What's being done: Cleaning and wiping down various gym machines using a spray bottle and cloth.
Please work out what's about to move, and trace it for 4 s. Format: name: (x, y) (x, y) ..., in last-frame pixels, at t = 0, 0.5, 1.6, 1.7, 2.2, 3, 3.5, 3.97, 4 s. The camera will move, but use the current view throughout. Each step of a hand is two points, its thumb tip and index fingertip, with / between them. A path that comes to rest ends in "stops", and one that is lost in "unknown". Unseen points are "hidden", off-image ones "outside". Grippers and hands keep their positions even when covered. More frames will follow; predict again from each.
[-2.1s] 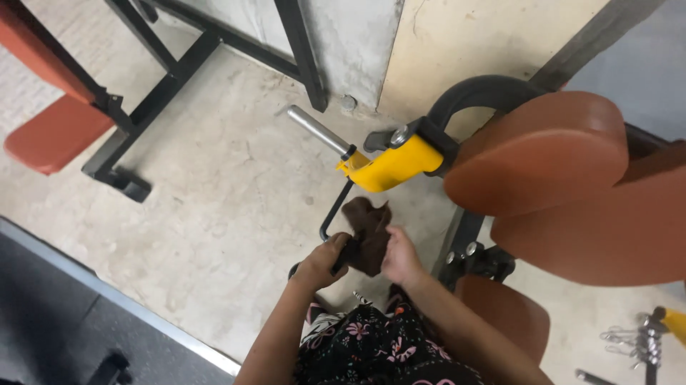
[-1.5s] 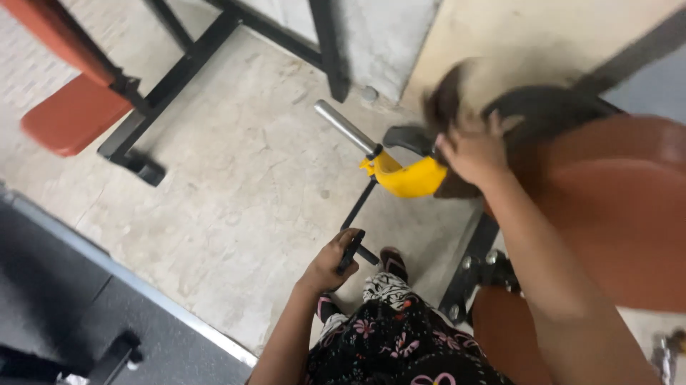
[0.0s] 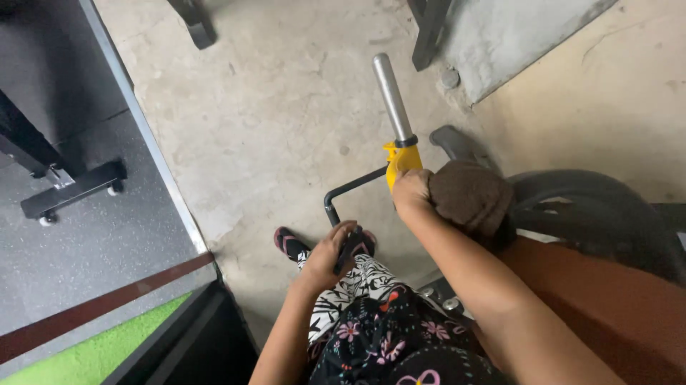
brown cloth: (468, 199) (471, 190) (408, 178) (408, 177) (428, 169) (418, 166) (420, 192) (331, 235) (319, 240)
spray bottle with black trigger: (346, 250) (339, 254) (243, 300) (242, 300) (276, 235) (302, 204) (268, 267) (274, 283) (274, 280)
left hand: (351, 256)/(354, 221) (344, 265)/(352, 229) (244, 313)/(260, 279) (245, 311)/(260, 277) (282, 246)/(296, 213) (307, 214)/(323, 182) (273, 277)/(290, 244) (277, 294)/(286, 260) (278, 293)/(286, 258)
right hand: (402, 184)/(407, 172) (384, 194)/(381, 171) (425, 201)/(421, 171) (422, 186)/(420, 165) (404, 165)/(419, 152) (395, 172)/(406, 158) (421, 209)/(419, 203) (361, 236)/(353, 221) (348, 241)/(338, 228)

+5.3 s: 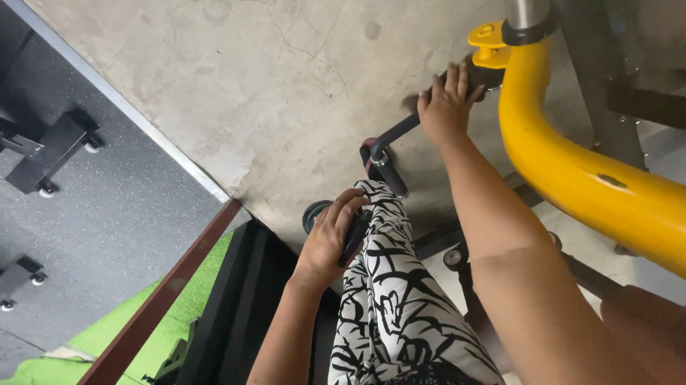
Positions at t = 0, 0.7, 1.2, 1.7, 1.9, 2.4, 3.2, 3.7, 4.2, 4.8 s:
brown cloth: (463, 81) (445, 80) (406, 111) (365, 178) (334, 244) (311, 320) (337, 176) (402, 136) (643, 186) hidden
spray bottle with black trigger: (349, 234) (347, 230) (340, 266) (311, 320) (291, 341) outside (275, 246) (311, 148) (365, 55) outside
left hand: (361, 240)/(366, 197) (360, 241)/(364, 196) (354, 277)/(357, 240) (319, 324)/(326, 291) (297, 351)/(299, 313) outside/(290, 364) (296, 272)/(306, 194) (319, 184)/(369, 100) (352, 138)/(565, 73) (649, 153)/outside
right hand: (418, 95)/(432, 78) (419, 99)/(462, 73) (387, 172)/(404, 137) (369, 207)/(366, 184) (367, 250)/(366, 220) (354, 343)/(323, 322) (390, 211)/(343, 181) (531, 118)/(422, 65) outside unknown

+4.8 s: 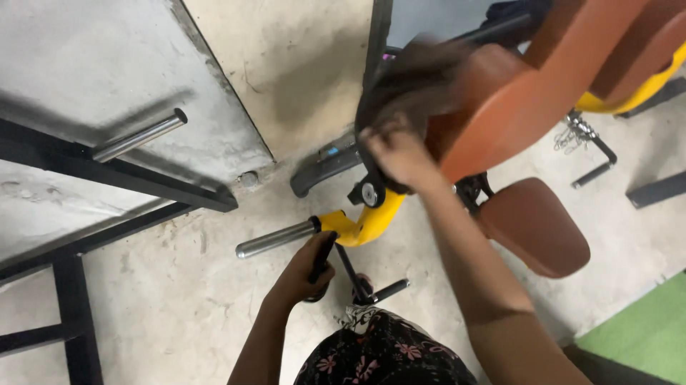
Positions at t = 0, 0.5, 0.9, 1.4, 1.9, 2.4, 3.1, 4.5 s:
brown cloth: (413, 91) (381, 86) (396, 64) (422, 51) (441, 47) (408, 72) (372, 127) (367, 304)
spray bottle with black trigger: (320, 262) (336, 216) (341, 151) (349, 128) (346, 123) (340, 122) (328, 195) (312, 308)
left hand: (331, 271)/(331, 233) (346, 227)/(346, 193) (345, 165)/(357, 135) (351, 139)/(368, 117) (348, 132)/(366, 108) (343, 134)/(362, 101) (335, 205)/(342, 173) (317, 321)/(329, 286)
right hand: (365, 132)/(373, 138) (353, 110)/(362, 83) (377, 69)/(400, 52) (431, 53)/(460, 40) (445, 47)/(477, 34) (366, 86)/(390, 62) (379, 163)/(362, 139) (397, 304)/(376, 303)

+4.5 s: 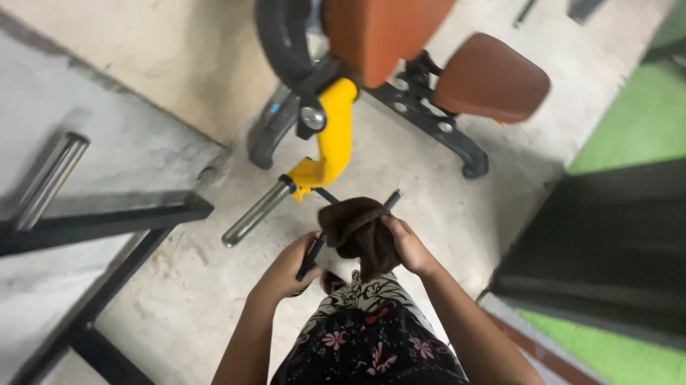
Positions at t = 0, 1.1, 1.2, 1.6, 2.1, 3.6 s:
brown cloth: (360, 230) (542, 203) (552, 211) (624, 215) (681, 184) (667, 27)
spray bottle with black trigger: (310, 259) (549, 201) (577, 197) (612, 193) (641, 148) (651, 7)
left hand: (320, 267)/(316, 232) (557, 213)/(578, 189) (585, 209)/(609, 185) (618, 204)/(643, 183) (646, 160)/(677, 138) (657, 16)/outside
right hand: (386, 216)/(368, 225) (567, 200)/(541, 195) (582, 198)/(545, 199) (627, 224)/(597, 224) outside/(681, 178) outside/(677, 28)

